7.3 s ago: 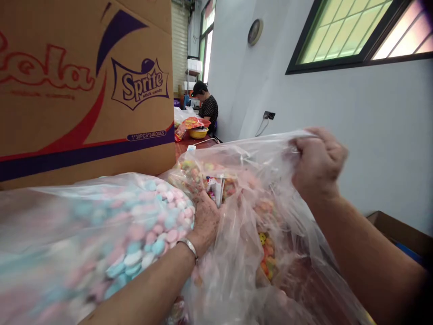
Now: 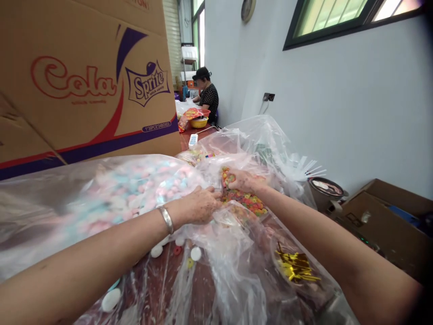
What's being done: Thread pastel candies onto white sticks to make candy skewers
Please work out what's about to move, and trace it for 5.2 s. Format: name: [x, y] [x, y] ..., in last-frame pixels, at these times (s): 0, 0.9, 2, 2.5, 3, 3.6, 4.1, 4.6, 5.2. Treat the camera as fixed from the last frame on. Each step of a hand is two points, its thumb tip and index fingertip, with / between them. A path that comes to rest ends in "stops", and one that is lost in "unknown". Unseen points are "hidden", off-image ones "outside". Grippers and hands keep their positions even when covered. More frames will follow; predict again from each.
clear plastic bag of colorful ring candies: [240, 185] [241, 189] [233, 189] [230, 189] [235, 187] [235, 191] [232, 189] [233, 181] [240, 190]
handful of colorful ring candies: hidden [189, 278] [180, 280] stops
left hand: [213, 212]/[229, 209] [210, 211]/[220, 206] [204, 215]/[206, 220] [203, 214]/[205, 217] [205, 206]/[207, 212] [197, 201]/[204, 203] [198, 201]/[204, 203] [194, 204]/[198, 212] [200, 214]/[202, 221]
right hand: [224, 183]/[227, 181] [188, 277]/[182, 266] unknown

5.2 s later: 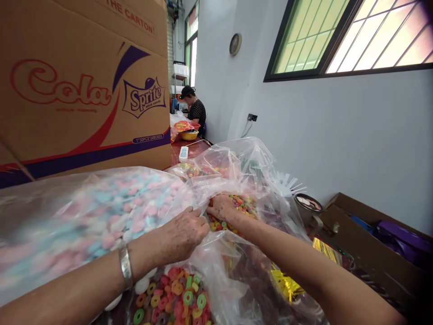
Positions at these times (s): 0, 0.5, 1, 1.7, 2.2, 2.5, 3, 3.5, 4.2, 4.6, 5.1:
clear plastic bag of colorful ring candies: [233, 206] [229, 209] [230, 207] [230, 211] [230, 216] [230, 215] [229, 216] [231, 217] [233, 216] [232, 212] [233, 210]
left hand: [195, 235]/[197, 242] [193, 235]/[195, 241] [193, 231]/[196, 237] [191, 229]/[195, 233] [190, 229]/[194, 232] [190, 229]/[196, 231] [189, 229]/[195, 231] [189, 228]/[193, 229] [194, 235]/[194, 239] [191, 238]/[191, 243] [190, 238]/[191, 243]
right hand: [205, 206]/[209, 201] [199, 192]/[201, 189] unknown

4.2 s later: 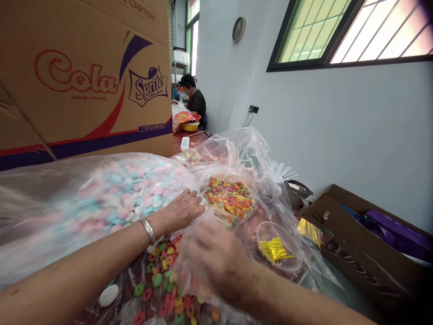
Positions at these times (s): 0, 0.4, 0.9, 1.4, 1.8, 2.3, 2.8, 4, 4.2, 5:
clear plastic bag of colorful ring candies: [229, 194] [228, 194] [229, 192] [227, 195] [225, 195] [228, 195] [226, 197] [234, 201] [233, 202] [236, 207]
left hand: [195, 211]/[195, 214] [193, 213]/[193, 217] [192, 214]/[192, 217] [190, 215]/[191, 218] [195, 213]/[194, 217] [199, 195]/[203, 199] [193, 195]/[201, 198] [188, 302]/[197, 310] [181, 310]/[187, 322] [213, 297]/[214, 304]
right hand: [190, 247]/[190, 250] [223, 225]/[217, 197] [218, 220]/[209, 201] [215, 196]/[215, 191] [220, 188]/[222, 189] [162, 286]/[156, 278] [163, 268]/[164, 250] [239, 267]/[230, 263] [237, 265]/[229, 262] [233, 258]/[230, 257]

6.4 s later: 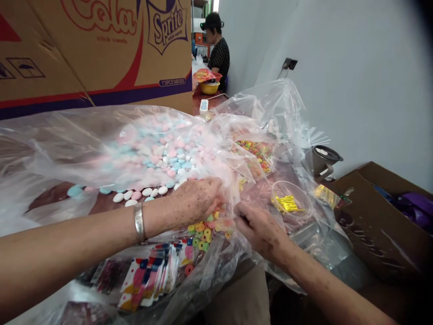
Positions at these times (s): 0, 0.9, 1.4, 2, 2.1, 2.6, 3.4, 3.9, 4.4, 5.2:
clear plastic bag of colorful ring candies: [252, 160] [255, 151] [262, 150] [269, 142] [273, 134] [254, 136] [258, 144] [255, 147] [255, 147] [267, 154]
clear plastic tub of gold twist ties: [290, 201] [290, 201] [290, 201] [290, 201] [290, 201] [290, 201] [290, 201] [290, 201] [290, 202] [300, 210]
left hand: [212, 200]/[215, 197] [209, 186]/[208, 184] [236, 140]/[231, 112] [242, 139]/[244, 145] [237, 163]/[242, 169] [228, 158]/[234, 159] [245, 176]/[252, 172] [256, 194]/[265, 179] unknown
right hand: [239, 218]/[240, 225] [224, 219]/[229, 226] [227, 189]/[228, 193] [292, 100]/[318, 87] [279, 100]/[306, 85] [275, 102]/[267, 110] [274, 161]/[271, 160] [295, 188]/[292, 181] [296, 186]/[297, 181] [314, 201]/[311, 202]

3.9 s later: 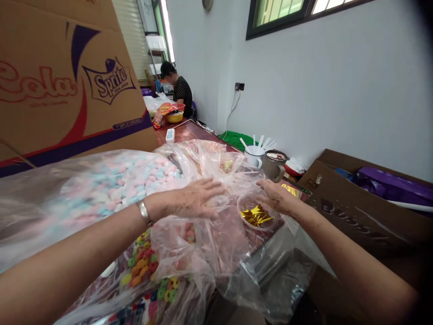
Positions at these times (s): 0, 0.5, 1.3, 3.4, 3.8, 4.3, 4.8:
clear plastic bag of colorful ring candies: [211, 167] [211, 167] [218, 173] [210, 172] stops
clear plastic tub of gold twist ties: [257, 213] [256, 212] [262, 219] [240, 235] stops
right hand: [258, 195]/[255, 189] [259, 193]/[259, 189] [273, 205]/[272, 207] [235, 218]/[237, 221] [234, 222]/[234, 227] [183, 235]/[167, 223] [199, 192]/[200, 193]

